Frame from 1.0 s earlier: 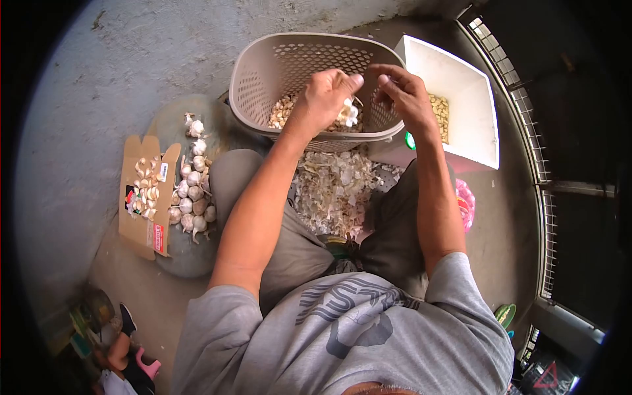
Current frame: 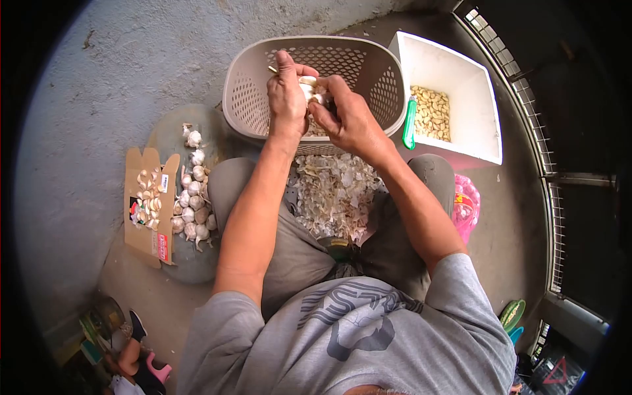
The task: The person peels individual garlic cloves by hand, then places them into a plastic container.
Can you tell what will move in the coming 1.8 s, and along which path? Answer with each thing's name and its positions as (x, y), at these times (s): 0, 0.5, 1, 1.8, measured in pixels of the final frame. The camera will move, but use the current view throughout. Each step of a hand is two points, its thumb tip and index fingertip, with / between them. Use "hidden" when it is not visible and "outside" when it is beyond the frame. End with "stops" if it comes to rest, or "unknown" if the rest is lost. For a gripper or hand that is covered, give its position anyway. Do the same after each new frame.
partly split white garlic bulb with stem: (311, 91) (323, 82) (322, 81) (321, 76)
left hand: (280, 54)/(313, 74) (302, 52)/(321, 71) (318, 59)/(322, 70) (327, 60)/(324, 72)
right hand: (315, 101)/(323, 90) (349, 75)/(341, 72) (351, 70)/(344, 67) (330, 65)/(324, 86)

